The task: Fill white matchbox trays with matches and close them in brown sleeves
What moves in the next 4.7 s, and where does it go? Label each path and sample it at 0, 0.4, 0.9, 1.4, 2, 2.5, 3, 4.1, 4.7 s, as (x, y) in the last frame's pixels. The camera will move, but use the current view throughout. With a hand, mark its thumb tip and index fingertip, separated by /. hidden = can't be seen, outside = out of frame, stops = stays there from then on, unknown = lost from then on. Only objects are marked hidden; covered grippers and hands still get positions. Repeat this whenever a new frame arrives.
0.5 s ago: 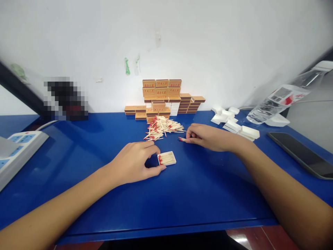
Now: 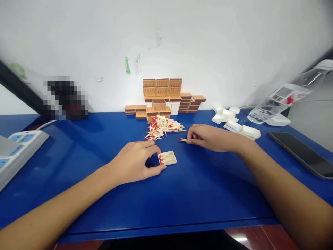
small bunch of red-tipped matches: (185, 140) (175, 145) (167, 156) (165, 157) (166, 158) (166, 159) (166, 160) hidden hidden
left hand: (164, 165)/(160, 156) (163, 165)/(159, 157) (163, 165)/(157, 159) (164, 165)/(157, 159) (164, 165)/(157, 159) (165, 167)/(155, 162) (166, 168)/(156, 162) (165, 170)/(161, 160) (164, 166)/(160, 158)
right hand: (186, 140)/(190, 143) (177, 144)/(183, 149) (173, 156)/(174, 159) (169, 157)/(173, 159) (171, 157)/(176, 160) (166, 158)/(166, 160) (165, 161)/(168, 163) (177, 128)/(174, 126) (179, 125)/(178, 128)

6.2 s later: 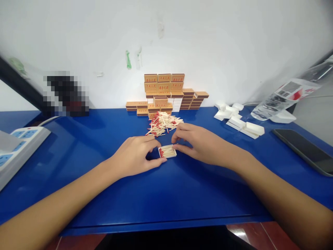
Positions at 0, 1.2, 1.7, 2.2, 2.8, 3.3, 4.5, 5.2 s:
small bunch of red-tipped matches: hidden hidden hidden hidden (181, 129) (181, 131) (168, 150) (167, 150)
right hand: (174, 146)/(174, 147) (170, 150)/(173, 151) (170, 152)/(169, 153) (170, 151)/(169, 153) (186, 129)/(184, 130) (183, 129)/(183, 130) (172, 150)/(174, 152) (172, 149)/(172, 152)

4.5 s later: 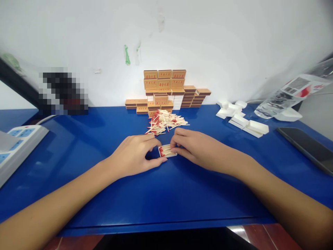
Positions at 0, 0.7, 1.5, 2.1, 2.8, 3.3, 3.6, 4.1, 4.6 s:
red-tipped wooden match: hidden hidden hidden (181, 122) (173, 137) (166, 148) (166, 149) (167, 150) hidden
red-tipped wooden match: hidden hidden (183, 125) (183, 134) (183, 134) hidden hidden hidden (182, 135)
right hand: (172, 149)/(174, 152) (172, 148)/(172, 151) (186, 125)/(186, 123) (183, 123)/(183, 123) (177, 136)/(175, 138) (172, 147)/(171, 150) (171, 150)/(171, 153) (171, 149)/(171, 152) (187, 132)/(188, 134)

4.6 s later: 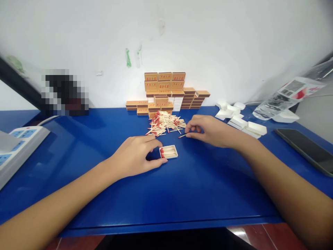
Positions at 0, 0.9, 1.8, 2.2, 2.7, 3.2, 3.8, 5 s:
red-tipped wooden match: (183, 136) (183, 128) (169, 149) hidden hidden hidden hidden hidden
small bunch of red-tipped matches: hidden hidden hidden hidden (174, 133) (174, 141) stops
right hand: (188, 133)/(189, 134) (184, 129)/(183, 131) (173, 147)/(176, 150) (176, 139)/(176, 142) (179, 131)/(181, 134) (179, 136)/(182, 138) (172, 142)/(176, 144) (175, 141)/(178, 144)

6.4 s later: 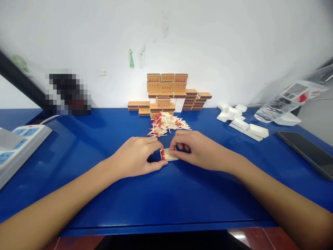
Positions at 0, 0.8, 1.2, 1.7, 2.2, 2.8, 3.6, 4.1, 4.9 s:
small bunch of red-tipped matches: hidden (183, 124) (182, 125) (184, 122) (168, 151) (169, 152) (169, 153) (168, 153) hidden
right hand: (171, 152)/(174, 155) (187, 127)/(186, 124) (184, 127)/(186, 126) (187, 124)/(189, 126) (171, 150)/(170, 152) (174, 148)/(172, 151) (172, 152)/(170, 155) (172, 155)/(168, 159) (191, 121)/(190, 126)

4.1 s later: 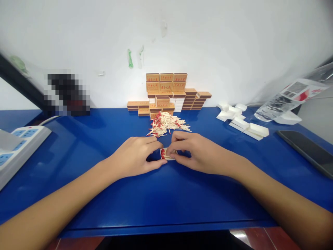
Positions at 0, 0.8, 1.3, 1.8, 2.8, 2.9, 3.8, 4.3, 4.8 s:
small bunch of red-tipped matches: hidden hidden hidden (184, 125) (168, 149) (168, 149) (168, 150) (168, 151) (168, 153)
right hand: (172, 155)/(168, 159) (191, 120)/(190, 125) (221, 107)/(219, 110) (187, 126)/(187, 123) (176, 146)/(175, 149) (175, 148)/(173, 151) (175, 149)/(175, 151) (174, 152)/(174, 155) (172, 154)/(173, 156)

